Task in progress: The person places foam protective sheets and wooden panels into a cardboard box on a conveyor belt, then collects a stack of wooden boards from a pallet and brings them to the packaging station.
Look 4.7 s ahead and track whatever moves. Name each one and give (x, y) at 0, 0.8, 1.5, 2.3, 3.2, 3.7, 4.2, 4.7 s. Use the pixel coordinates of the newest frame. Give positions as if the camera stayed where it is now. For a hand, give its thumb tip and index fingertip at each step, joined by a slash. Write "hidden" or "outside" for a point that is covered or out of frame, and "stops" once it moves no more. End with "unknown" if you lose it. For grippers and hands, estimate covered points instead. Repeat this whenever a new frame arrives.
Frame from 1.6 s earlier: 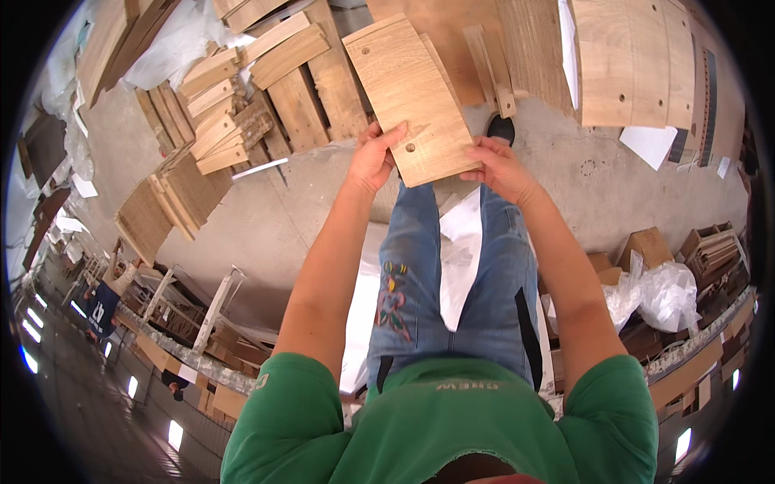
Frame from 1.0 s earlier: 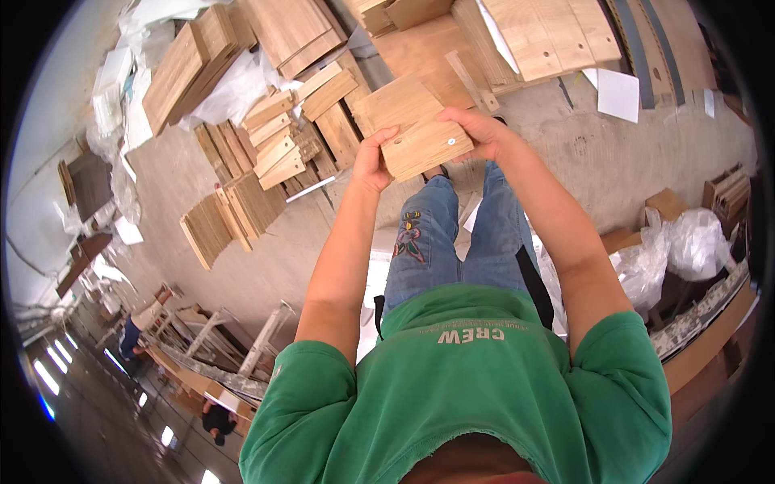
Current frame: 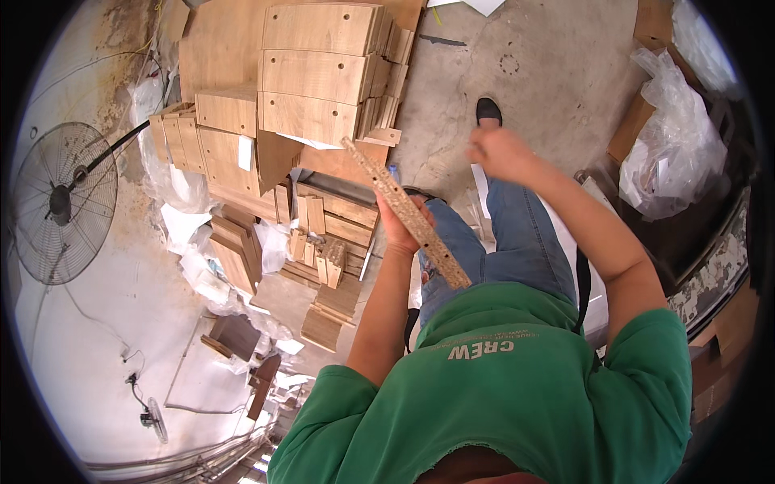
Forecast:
wide drilled wooden board: (401, 215) (416, 236) (415, 222) (325, 252) (373, 233) (365, 233) (327, 263) (307, 281)
wide drilled wooden board: (408, 213) (422, 231) (421, 214) (333, 252) (378, 235) (369, 233) (332, 263) (311, 280)
wide drilled wooden board: (321, 29) (326, 21) (330, 14) (361, 280) (381, 247) (371, 248) (340, 274) (308, 294)
narrow wooden slat: (380, 140) (380, 140) (380, 140) (380, 140) (373, 119) (375, 138) (331, 270) (340, 289)
narrow wooden slat: (386, 133) (386, 133) (386, 133) (386, 133) (374, 113) (374, 132) (318, 261) (320, 276)
left hand: (381, 194)/(413, 207) (400, 220)/(427, 220) (385, 222)/(412, 203) (352, 285)/(369, 259) (395, 250)/(401, 241) (384, 242)/(392, 235) (348, 271)/(356, 258) (332, 295)/(336, 275)
right hand: (466, 154)/(475, 146) (360, 24)/(344, 10) (369, 2)/outside (409, 278)/(404, 255) (380, 131)/(381, 111) (379, 146)/(377, 126) (342, 278)/(325, 255) (329, 285)/(308, 260)

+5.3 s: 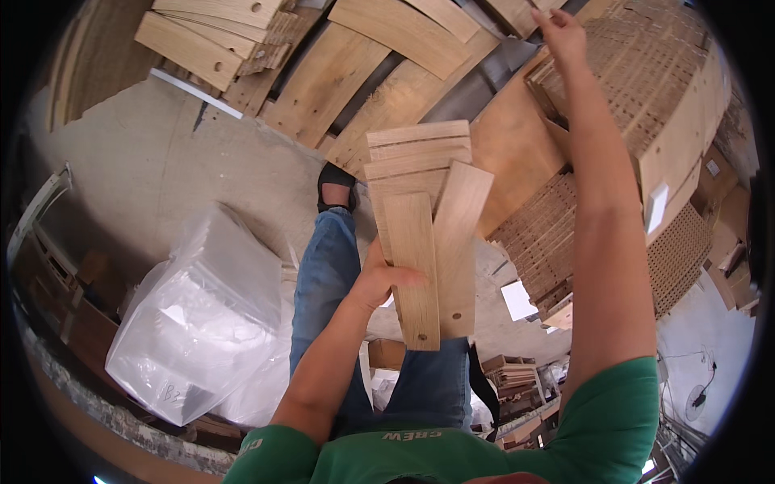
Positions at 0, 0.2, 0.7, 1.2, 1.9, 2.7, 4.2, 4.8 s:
wide drilled wooden board: (418, 133) (428, 124) (444, 129) (445, 126) (344, 150) (314, 179) hidden hidden
wide drilled wooden board: (419, 150) (429, 140) (444, 143) (445, 141) (348, 168) (320, 197) hidden hidden
wide drilled wooden board: (418, 181) (420, 175) (428, 175) (435, 173) (347, 204) (355, 306) (230, 450) outside
narrow wooden slat: (413, 269) (414, 250) (424, 250) (430, 250) (355, 333) (341, 353) hidden outside
narrow wooden slat: (458, 248) (463, 232) (473, 235) (477, 233) (406, 307) (369, 318) hidden outside
large thin wood-grain panel: (533, 10) (524, 10) (539, 8) (569, 0) outside (524, 26) (642, 419) (482, 468)
left hand: (420, 278)/(420, 233) (424, 273)/(422, 220) (431, 272)/(431, 220) (439, 266)/(444, 224) (365, 306)/(369, 254) (342, 331)/(348, 279) (154, 464)/(148, 409) outside
right hand: (532, 11)/(548, 9) (531, 6)/(556, 6) (551, 20)/(556, 20) (580, 4)/(574, 10) (651, 9)/(640, 21) (520, 56)/(521, 64) (541, 348)/(514, 328) (477, 430)/(467, 427)

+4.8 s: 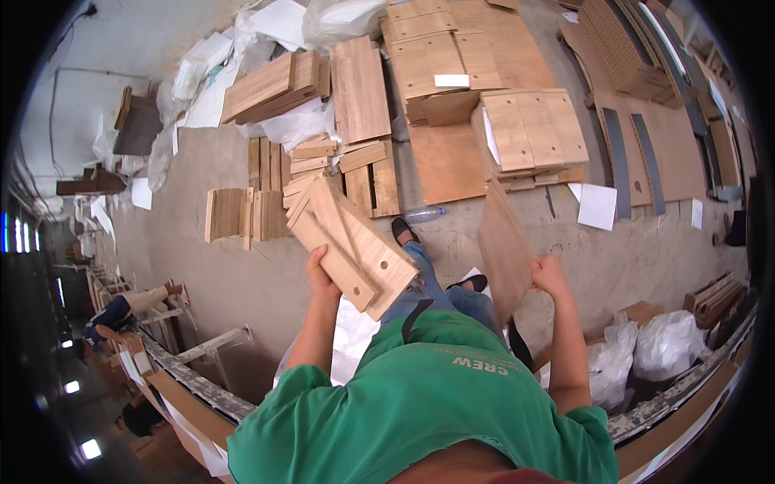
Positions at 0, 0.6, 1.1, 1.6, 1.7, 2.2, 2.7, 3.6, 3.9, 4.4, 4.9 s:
wide drilled wooden board: (373, 248) (557, 228) (675, 219) (725, 246) (729, 242) hidden hidden hidden hidden hidden hidden
narrow wooden slat: (334, 260) (522, 230) (671, 191) (728, 223) (732, 221) hidden hidden hidden hidden hidden hidden
narrow wooden slat: (333, 224) (543, 191) (685, 183) (735, 218) (738, 216) hidden hidden hidden hidden hidden hidden
large thin wood-grain panel: (504, 252) (581, 328) (653, 347) (698, 322) (706, 317) hidden hidden hidden hidden hidden hidden
left hand: (324, 248)/(336, 235) (527, 197)/(529, 196) (680, 184)/(674, 189) (734, 218)/(729, 218) (738, 216)/(733, 216) unknown
right hand: (531, 263)/(532, 275) (592, 348)/(589, 354) (647, 378)/(637, 383) (702, 338)/(696, 343) (709, 334)/(704, 338) unknown

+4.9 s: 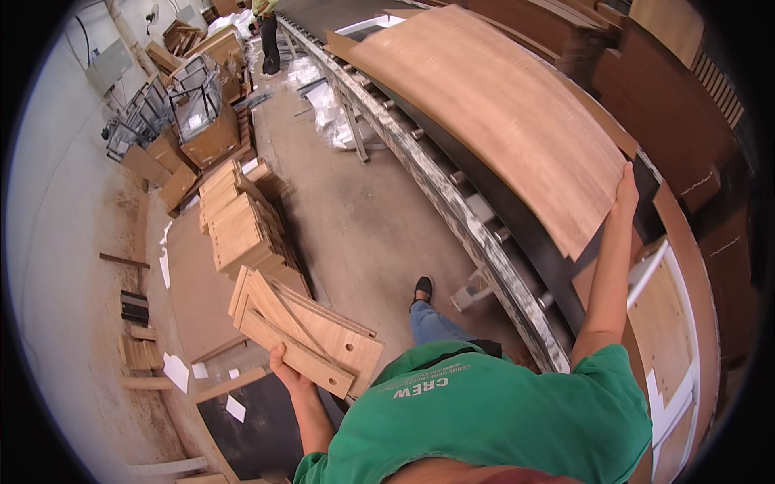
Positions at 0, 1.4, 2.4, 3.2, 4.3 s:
wide drilled wooden board: hidden (327, 48) hidden hidden (371, 39)
wide drilled wooden board: hidden (329, 58) hidden hidden (404, 58)
wide drilled wooden board: (327, 333) (351, 91) (368, 41) (363, 43) (413, 70)
narrow wooden slat: (295, 353) (323, 95) (376, 34) (375, 39) (418, 59)
narrow wooden slat: (277, 312) (339, 69) (390, 23) (388, 28) (417, 44)
large thin wood-grain panel: (503, 115) (548, 152) (452, 43) stops
left hand: (281, 346)/(287, 324) (321, 77)/(334, 81) (378, 22)/(385, 28) (376, 32)/(378, 31) (406, 47)/(414, 46)
right hand: (627, 161)/(615, 164) (615, 171)/(618, 181) (386, 30)/(385, 39) (385, 34)/(384, 38) (436, 56)/(438, 62)

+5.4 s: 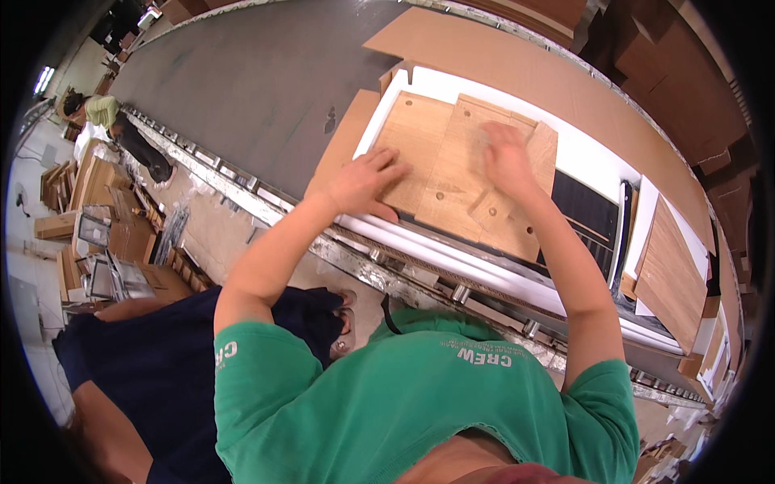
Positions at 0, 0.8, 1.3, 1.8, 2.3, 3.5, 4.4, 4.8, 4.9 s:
wide drilled wooden board: (406, 151) (460, 131) (610, 255) (589, 221) (576, 211) (553, 197) (565, 207) (569, 206) (574, 209)
narrow wooden slat: (499, 175) (528, 191) (528, 191) (528, 191) (528, 191) (558, 218) (587, 226) (613, 233) (614, 228)
narrow wooden slat: (536, 151) hidden hidden hidden hidden (557, 216) (587, 217) (595, 215) (595, 215)
left hand: (394, 214)/(406, 166) (434, 211)/(441, 181) (578, 315)/(597, 296) (549, 286)/(565, 264) (540, 273)/(559, 255) (561, 238)/(568, 216) (565, 270)/(582, 241) (566, 273)/(583, 241) (572, 275)/(587, 243)
right hand: (492, 151)/(490, 125) (460, 50)/(460, 55) (622, 171)/(620, 181) (601, 176)/(610, 170) (590, 206)/(601, 198) (566, 203)/(570, 203) (589, 222)/(603, 217) (609, 223)/(621, 221) (610, 217)/(615, 218)

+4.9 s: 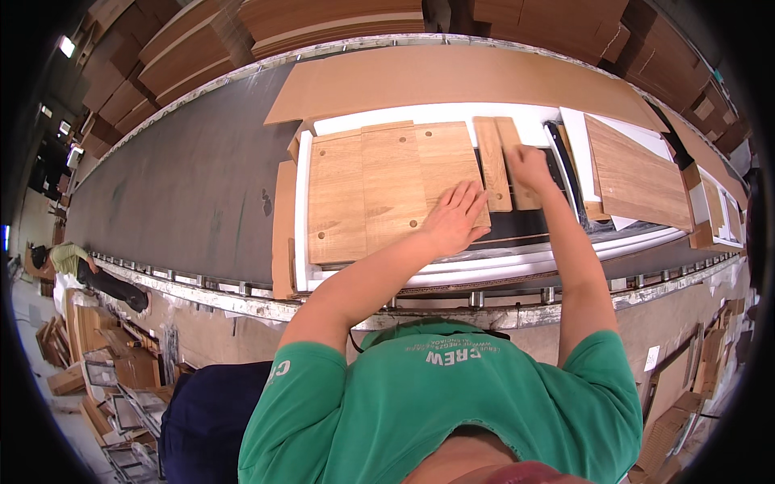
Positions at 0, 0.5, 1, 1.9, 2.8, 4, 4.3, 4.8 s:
left hand: (486, 230)/(485, 194) (483, 223)/(486, 190) (473, 218)/(475, 182) (588, 160)/(563, 144) (587, 138)/(568, 134) (714, 322)/(712, 321) (717, 299)/(714, 297) (717, 276)/(717, 276)
right hand: (507, 156)/(515, 154) (508, 186)/(516, 170) (590, 309)/(599, 302) (629, 358)/(630, 355) (617, 389)/(612, 391) (661, 387)/(659, 389) (681, 367)/(678, 369) (700, 346)/(698, 348)

